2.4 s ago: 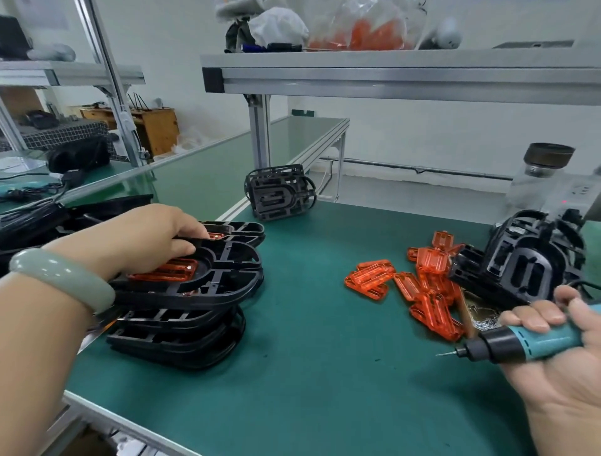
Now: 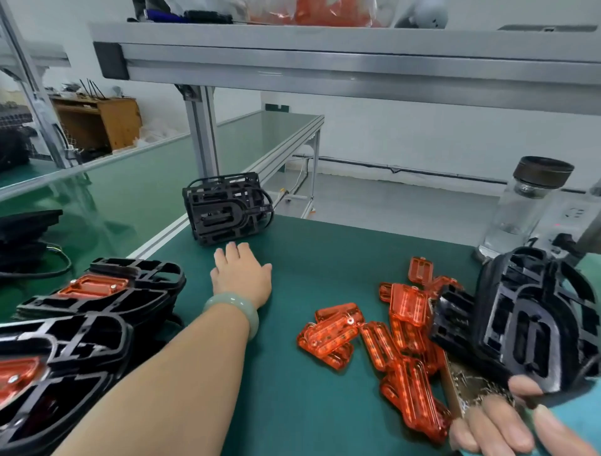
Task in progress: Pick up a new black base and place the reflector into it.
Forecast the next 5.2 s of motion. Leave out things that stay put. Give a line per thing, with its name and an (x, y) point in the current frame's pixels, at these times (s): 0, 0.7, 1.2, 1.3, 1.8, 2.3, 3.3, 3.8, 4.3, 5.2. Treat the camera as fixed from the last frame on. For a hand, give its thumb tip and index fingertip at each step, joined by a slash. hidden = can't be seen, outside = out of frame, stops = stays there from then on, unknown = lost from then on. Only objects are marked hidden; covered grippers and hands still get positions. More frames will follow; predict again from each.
black plastic base frame: (230, 212) hidden hidden hidden (245, 284) (249, 363) (243, 455) outside outside outside
orange reflector: (332, 333) (332, 333) (332, 333) (332, 333) (332, 333) (332, 333) (332, 333) (332, 333) (332, 333) (345, 338)
teal electric screwdriver: hidden hidden hidden hidden (600, 436) outside outside outside outside outside

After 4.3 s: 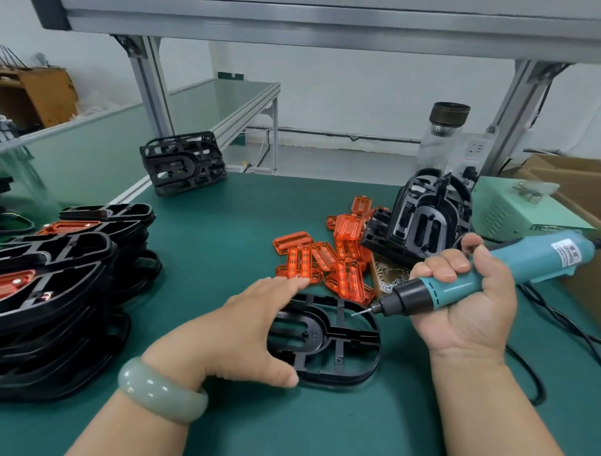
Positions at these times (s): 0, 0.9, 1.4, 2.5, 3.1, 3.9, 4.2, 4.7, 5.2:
orange reflector: (299, 262) (300, 258) (284, 264) (315, 289) (266, 256) (291, 329) (288, 329) (292, 328) (294, 331)
teal electric screwdriver: (488, 271) (477, 269) (474, 272) (471, 271) (479, 275) stops
left hand: (298, 382)/(315, 271) (314, 262)/(288, 269) (285, 280)/(293, 248) (303, 316)/(318, 275) (266, 251)/(277, 229) (306, 312)/(301, 316) (302, 317)/(295, 320) (297, 332)/(292, 329) (285, 319)/(299, 317)
right hand: (467, 246)/(470, 241) (452, 251)/(450, 242) (449, 252)/(451, 244) (447, 252)/(445, 244) (459, 255)/(458, 246) (455, 256)/(454, 246) stops

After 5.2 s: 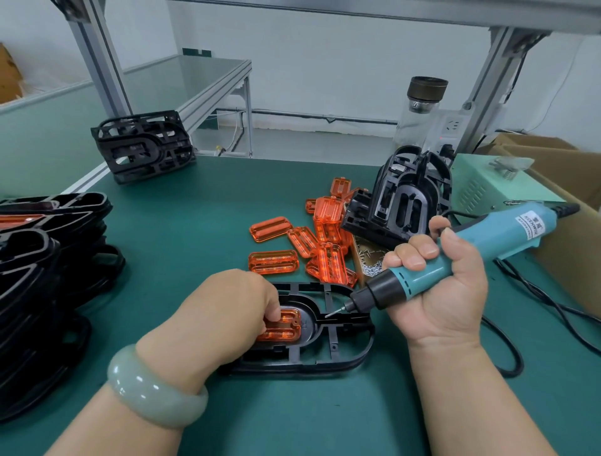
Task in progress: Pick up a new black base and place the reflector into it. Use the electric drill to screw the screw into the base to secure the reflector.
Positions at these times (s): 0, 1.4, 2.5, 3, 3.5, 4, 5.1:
orange reflector: (274, 324) (301, 333) stops
left hand: (266, 310)/(281, 307) (356, 246)/(370, 247) (367, 247)/(372, 258) (374, 249)/(387, 252) (358, 234)/(365, 235) (299, 242)/(299, 237) (313, 271)/(320, 278)
right hand: (438, 234)/(436, 225) (427, 234)/(430, 225) (434, 234)/(435, 221) (431, 234)/(432, 222) (433, 235)/(432, 223) (427, 236)/(427, 224) (447, 233)/(452, 230)

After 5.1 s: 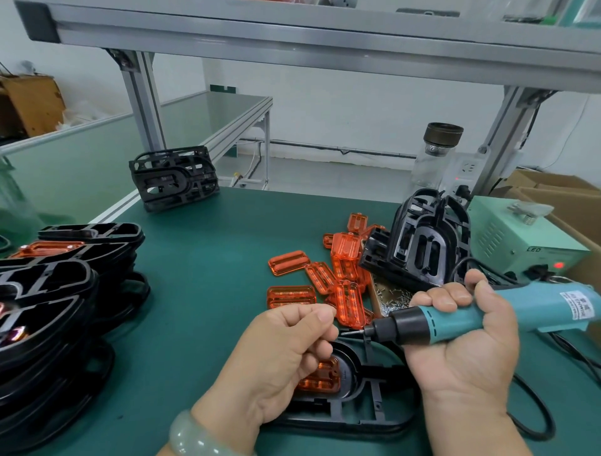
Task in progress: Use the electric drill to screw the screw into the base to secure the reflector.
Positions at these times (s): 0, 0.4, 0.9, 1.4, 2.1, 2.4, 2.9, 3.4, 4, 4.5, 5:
teal electric screwdriver: (488, 312) (492, 316) (493, 316) (490, 313) (479, 299) (485, 288) (484, 278) (470, 263) (401, 235) (416, 237) (423, 243)
small silver screw: (338, 333) (345, 329) (355, 328) (352, 329) (323, 362) (338, 373) (339, 370) (338, 370) (336, 372) stops
left hand: (335, 313)/(342, 320) (343, 314)/(341, 339) (351, 315)/(338, 357) (349, 313)/(341, 352) (318, 376)/(313, 368) (320, 368)/(309, 373) (319, 366)/(308, 367) (321, 368)/(306, 374) (324, 374)/(315, 367) stops
right hand: (469, 281)/(475, 279) (473, 284)/(477, 283) (476, 282)/(478, 282) (467, 279)/(473, 281) (429, 279)/(433, 271) (421, 277)/(429, 265) (421, 269)/(425, 258) (398, 269)/(405, 257) (337, 270)/(337, 251) (347, 276)/(350, 262) (349, 284)/(349, 271)

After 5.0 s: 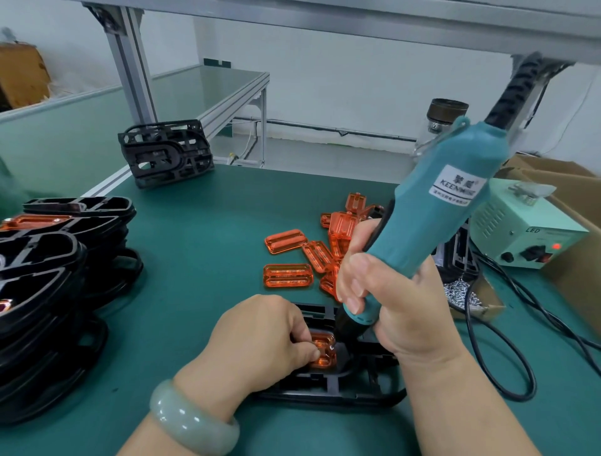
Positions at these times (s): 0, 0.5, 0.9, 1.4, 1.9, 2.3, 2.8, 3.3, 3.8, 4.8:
teal electric screwdriver: (427, 216) (421, 213) (419, 215) (406, 211) (403, 207) (438, 205) (469, 241) (426, 254) (426, 256) (433, 271)
left hand: (322, 347)/(309, 345) (322, 347)/(308, 347) (323, 349)/(310, 345) (323, 349)/(309, 348) (323, 346)/(308, 342) (329, 343)/(317, 337) (282, 282)/(297, 271) (263, 267)/(266, 254) (265, 266)/(268, 253) (275, 300)/(279, 290)
right hand: (348, 258)/(349, 245) (344, 254)/(350, 239) (348, 249)/(343, 227) (342, 244)/(336, 227) (342, 241)/(334, 228) (362, 240)/(353, 221) (412, 233)/(408, 222) (398, 238)/(397, 226) (403, 245)/(400, 231) (428, 246)/(427, 239)

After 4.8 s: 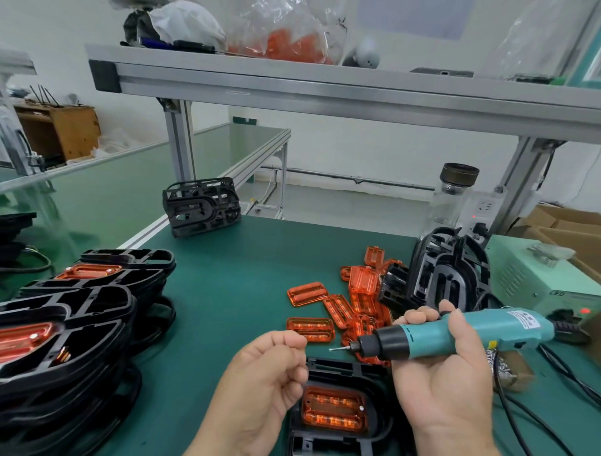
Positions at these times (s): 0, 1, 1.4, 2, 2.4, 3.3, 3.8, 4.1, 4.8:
teal electric screwdriver: (455, 335) (453, 338) (453, 337) (465, 339) (471, 340) (476, 336) (466, 329) (463, 323) (454, 315)
small silver screw: hidden (327, 350) (329, 352) (334, 355) (340, 359) (331, 376) (323, 388) (327, 401) (328, 412)
left hand: (300, 357)/(306, 348) (323, 351)/(340, 363) (325, 352)/(339, 366) (329, 348)/(338, 363) (336, 355)/(344, 360) (301, 384)/(300, 376) (327, 419)/(326, 376) (338, 427)/(334, 385) (336, 426)/(332, 386)
right hand: (448, 309)/(447, 302) (448, 311)/(444, 306) (441, 309)/(443, 302) (442, 316)/(454, 306) (461, 310)/(459, 303) (466, 305)/(457, 296) (441, 300)/(434, 293) (426, 300)/(424, 292) (403, 305)/(406, 296)

